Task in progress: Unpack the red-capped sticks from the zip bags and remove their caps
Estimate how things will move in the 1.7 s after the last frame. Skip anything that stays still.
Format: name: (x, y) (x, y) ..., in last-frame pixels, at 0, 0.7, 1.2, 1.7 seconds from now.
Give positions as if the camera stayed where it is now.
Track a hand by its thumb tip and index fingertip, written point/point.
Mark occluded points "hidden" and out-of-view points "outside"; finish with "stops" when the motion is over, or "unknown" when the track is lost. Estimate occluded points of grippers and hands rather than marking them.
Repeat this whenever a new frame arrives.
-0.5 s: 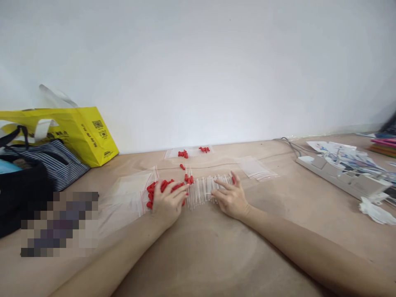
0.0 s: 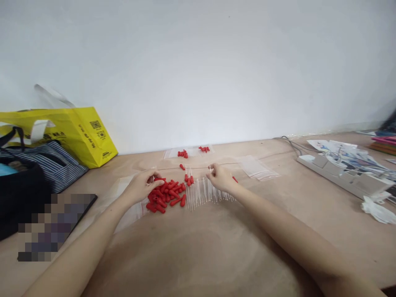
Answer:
left hand: (164, 181)/(161, 179) (149, 200)/(148, 193) (155, 197)/(152, 192) (170, 189)/(167, 188)
right hand: (209, 175)/(209, 170) (192, 177)/(196, 173) unknown

